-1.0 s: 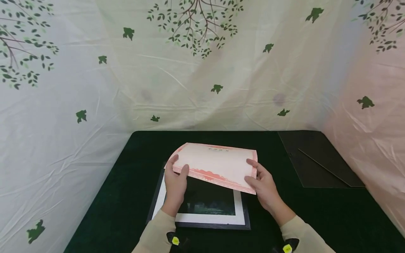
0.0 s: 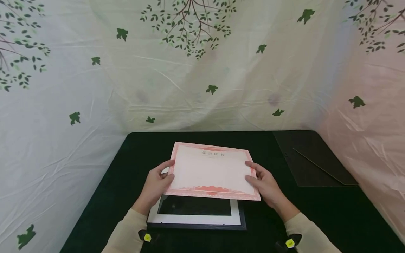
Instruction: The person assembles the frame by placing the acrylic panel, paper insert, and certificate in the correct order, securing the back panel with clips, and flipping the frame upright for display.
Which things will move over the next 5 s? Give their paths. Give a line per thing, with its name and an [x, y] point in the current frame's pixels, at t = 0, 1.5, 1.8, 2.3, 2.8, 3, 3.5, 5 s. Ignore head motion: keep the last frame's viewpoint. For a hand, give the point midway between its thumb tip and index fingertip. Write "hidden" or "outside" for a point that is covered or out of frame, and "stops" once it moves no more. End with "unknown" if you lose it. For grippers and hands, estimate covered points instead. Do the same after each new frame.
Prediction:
pink-bordered certificate: [212, 170] [204, 158] [196, 157] [181, 153] [184, 152] [193, 159] [208, 148] [210, 152]
left hand: [175, 167] [170, 160] [162, 157] [150, 154] [168, 151] [187, 159] [211, 172] [183, 173]
right hand: [246, 168] [235, 169] [231, 170] [223, 164] [203, 149] [205, 146] [219, 144] [240, 146]

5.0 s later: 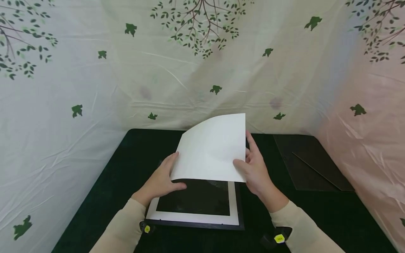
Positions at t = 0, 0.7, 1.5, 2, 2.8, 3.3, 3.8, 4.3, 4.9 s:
pink-bordered certificate: [212, 149] [212, 156] [204, 177] [200, 188] [198, 191] [199, 193] [203, 190] [216, 178] [219, 177]
black picture frame: [195, 196] [195, 196] [195, 196] [195, 196] [195, 196] [200, 193] [204, 190] [216, 179] [219, 177]
left hand: [184, 168] [179, 168] [173, 181] [170, 190] [169, 195] [169, 197] [176, 199] [190, 187] [195, 184]
right hand: [241, 145] [246, 153] [240, 176] [234, 184] [230, 190] [231, 192] [234, 190] [245, 179] [247, 177]

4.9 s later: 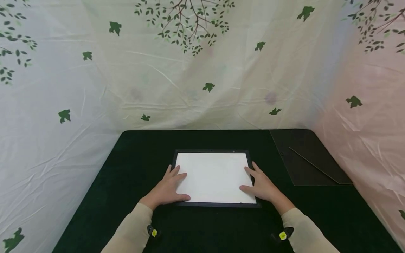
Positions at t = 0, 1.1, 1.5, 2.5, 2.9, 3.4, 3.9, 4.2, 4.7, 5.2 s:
black back panel with stand: [306, 156] [306, 156] [306, 156] [306, 157] [306, 157] [295, 159] [286, 167] stops
left hand: [190, 185] [190, 186] [190, 183] [230, 185] [234, 183] unknown
right hand: [243, 176] [243, 177] [259, 171] [305, 157] [306, 157] [295, 157] [286, 164] [286, 167] [297, 169] [295, 170]

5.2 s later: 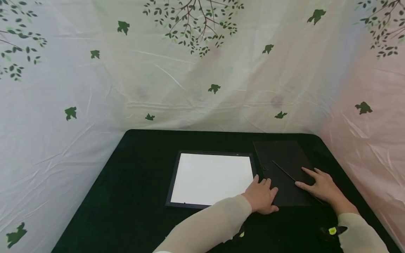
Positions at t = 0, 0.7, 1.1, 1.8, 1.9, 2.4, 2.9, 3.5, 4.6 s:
black back panel with stand: [291, 172] [291, 168] [291, 161] [256, 144] [250, 143] [231, 141] stops
left hand: [279, 199] [283, 197] [285, 189] [246, 173] [240, 171] [222, 163] [217, 162] [210, 156] [219, 160]
right hand: [301, 175] [305, 171] [306, 166] [273, 152] [268, 151] [248, 153] stops

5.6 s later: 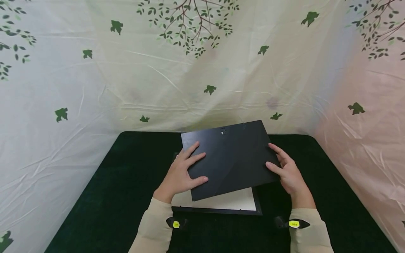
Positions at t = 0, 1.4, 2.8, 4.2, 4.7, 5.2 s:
black back panel with stand: [229, 158] [220, 157] [213, 173] [213, 178] stops
left hand: [207, 165] [191, 158] [183, 167] stops
right hand: [268, 153] [253, 157] [241, 169] [242, 168] [244, 166] [247, 164]

